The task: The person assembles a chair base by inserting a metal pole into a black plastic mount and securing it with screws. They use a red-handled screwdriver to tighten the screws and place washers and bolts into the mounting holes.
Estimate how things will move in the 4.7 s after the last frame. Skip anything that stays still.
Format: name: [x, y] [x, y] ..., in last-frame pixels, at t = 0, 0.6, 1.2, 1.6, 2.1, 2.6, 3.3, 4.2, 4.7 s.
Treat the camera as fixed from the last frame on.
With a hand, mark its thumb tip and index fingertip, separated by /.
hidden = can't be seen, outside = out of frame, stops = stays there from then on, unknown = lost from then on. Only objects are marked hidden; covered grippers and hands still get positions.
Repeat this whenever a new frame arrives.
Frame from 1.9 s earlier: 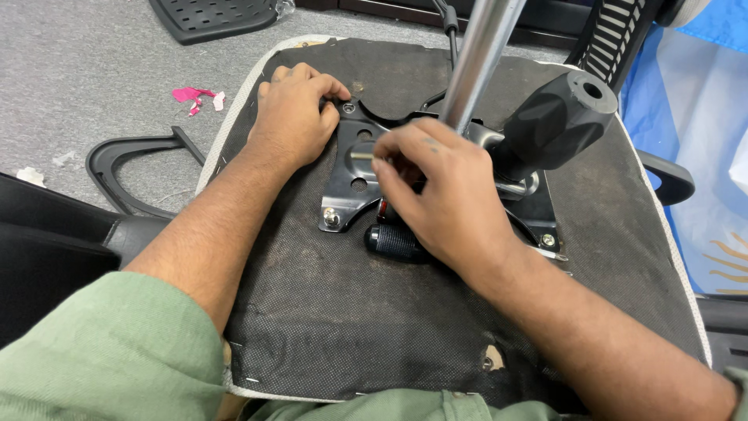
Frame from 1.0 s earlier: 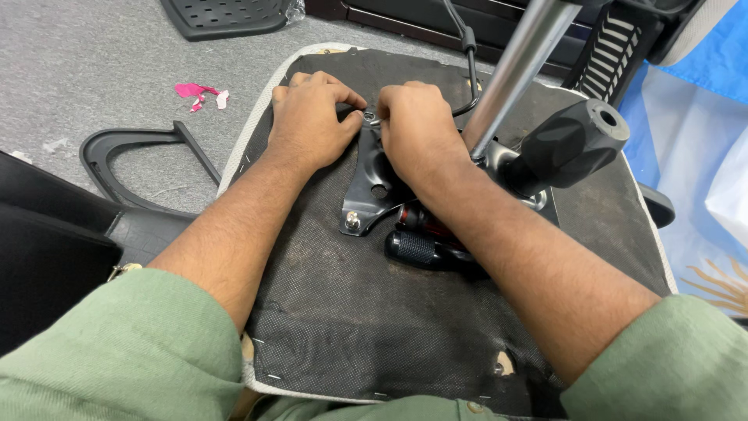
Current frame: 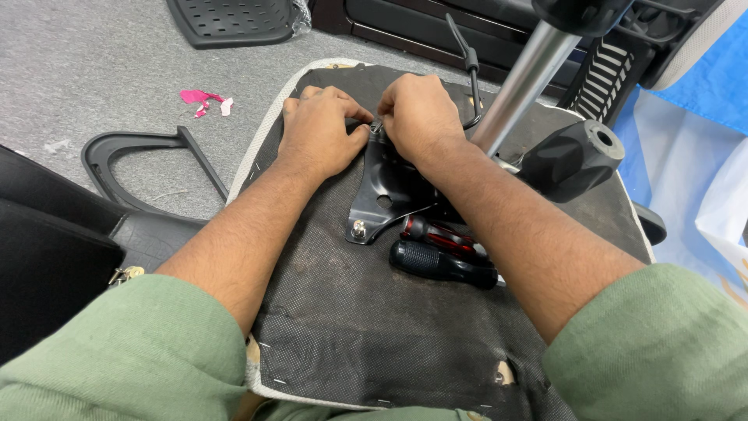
right hand: [390, 116]/[383, 114] [389, 112]/[380, 111] [377, 121]/[381, 116] stops

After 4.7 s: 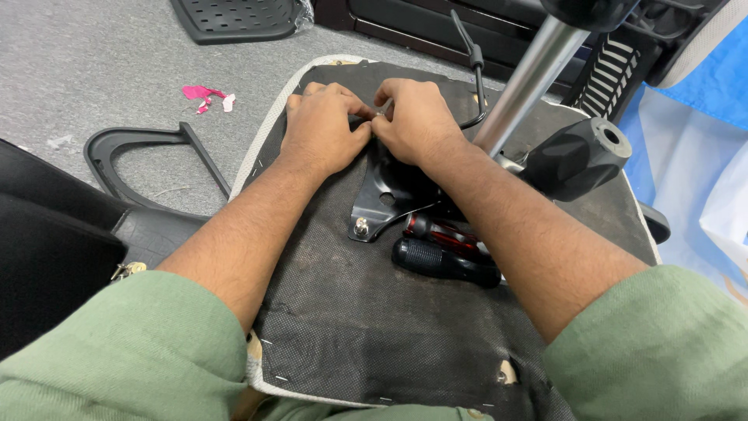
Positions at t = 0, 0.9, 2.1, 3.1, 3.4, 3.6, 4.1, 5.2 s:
red and black screwdriver: [445, 234] [445, 234] [445, 234] [445, 234] [445, 234] [445, 234] [453, 243] [470, 226]
left hand: [369, 130]/[367, 122] [368, 130]/[368, 121] [370, 130]/[369, 122] [385, 125]/[371, 121] [380, 123]/[374, 118] [377, 121]/[379, 104] [371, 120]/[364, 93] [381, 242]/[376, 217]
right hand: [376, 120]/[385, 112] [377, 120]/[390, 114] [380, 119]/[391, 113] [488, 223]/[489, 212] [478, 264]/[484, 242] [480, 272]/[487, 236] [475, 273]/[486, 243] [494, 257]/[499, 224]

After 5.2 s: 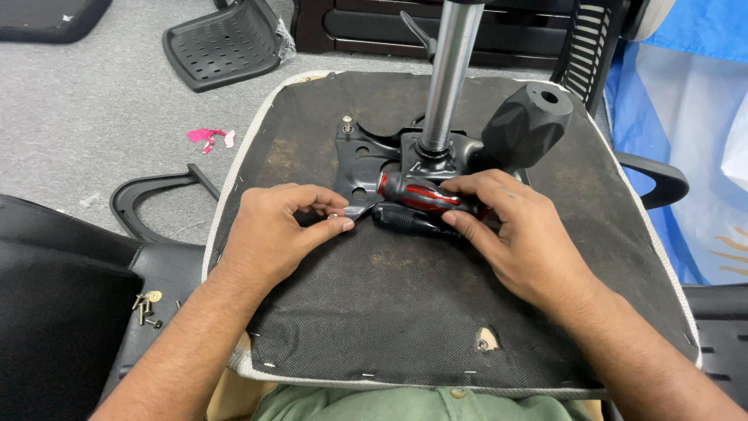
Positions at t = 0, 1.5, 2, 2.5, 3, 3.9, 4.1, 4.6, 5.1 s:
red and black screwdriver: [428, 195] [476, 151] [474, 154] [471, 150] [454, 162] [415, 177] [409, 172] [373, 169] [365, 149]
right hand: [450, 218]/[451, 187] [455, 167]/[459, 146] [449, 171]/[456, 148] [438, 173]/[449, 145] [415, 190]/[434, 147] [365, 214]/[374, 167] [361, 211]/[370, 163] [376, 188]/[383, 97] [350, 169]/[352, 83]

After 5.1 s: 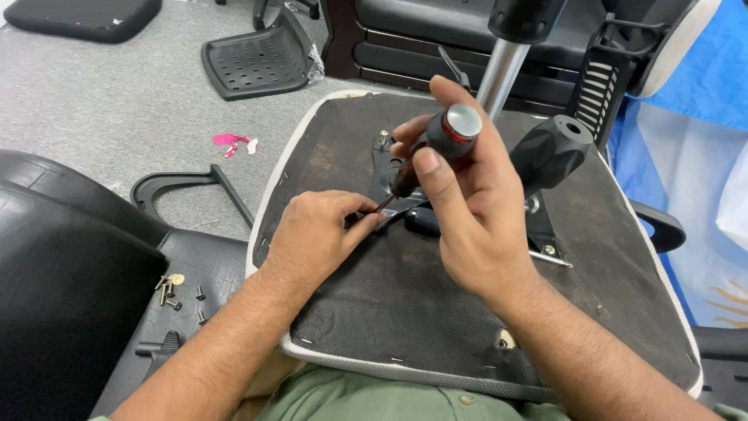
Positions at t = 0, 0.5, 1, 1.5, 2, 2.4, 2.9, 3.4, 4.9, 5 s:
red and black screwdriver: [430, 150] [424, 143] [409, 144] [412, 136] [439, 136] [416, 124] [407, 123] [427, 127] [425, 120] [423, 116]
left hand: [383, 218]/[374, 210] [379, 220]/[375, 208] [381, 222]/[373, 212] [381, 219]/[376, 208] [384, 222]/[378, 213] [386, 228]/[379, 214] [383, 226]/[379, 211] [384, 224]/[378, 213] [395, 189]/[397, 174] [395, 189]/[396, 174]
right hand: [427, 160]/[431, 93] [416, 166]/[422, 122] [393, 166]/[405, 123] [396, 152]/[402, 114] [428, 132]/[423, 95] [407, 129]/[410, 94] [418, 128]/[403, 94] [429, 124]/[421, 83] [436, 117]/[418, 81] [446, 113]/[421, 78]

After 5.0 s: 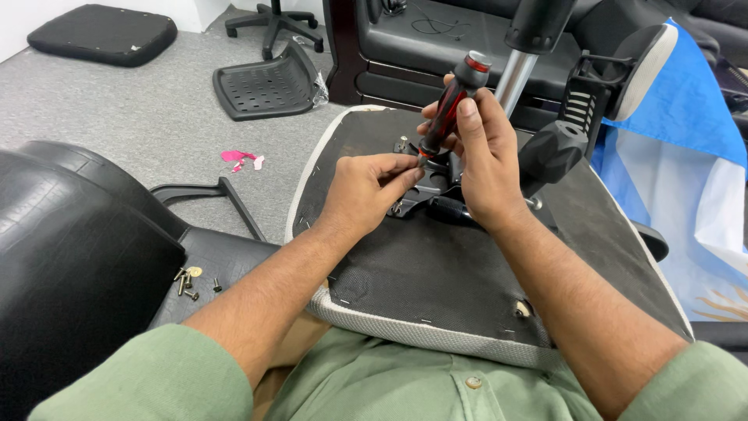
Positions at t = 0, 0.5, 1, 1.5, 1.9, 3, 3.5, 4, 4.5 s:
red and black screwdriver: [449, 109] [446, 116] [433, 129] [435, 128] [441, 128] [454, 120] [452, 124] [440, 126] [442, 121]
left hand: [419, 174]/[420, 163] [417, 175]/[418, 163] [420, 174]/[415, 164] [388, 148]/[389, 157] [370, 175]/[367, 170] [369, 183]/[366, 178] stops
right hand: [470, 103]/[446, 82] [463, 115]/[449, 101] [452, 123]/[445, 109] [460, 115]/[447, 114] [458, 120]/[449, 109] [461, 128]/[512, 70] [469, 116]/[490, 80] [450, 121]/[470, 77] [438, 127]/[471, 65]

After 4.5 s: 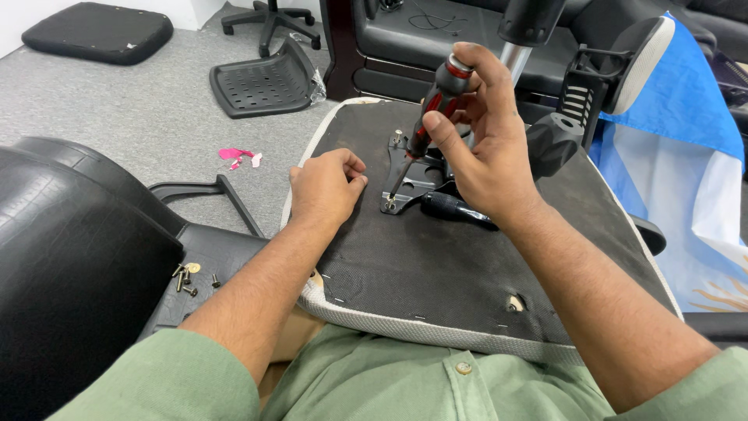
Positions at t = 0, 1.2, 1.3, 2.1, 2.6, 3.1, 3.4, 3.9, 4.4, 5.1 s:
right hand: [430, 118]/[463, 53] [439, 115]/[457, 52] [428, 120]/[457, 52] [420, 125]/[463, 61] [427, 125]/[462, 67] [428, 122]/[466, 59] [439, 119]/[467, 57] [438, 125]/[465, 52] [444, 124]/[463, 52] [427, 122]/[462, 55]

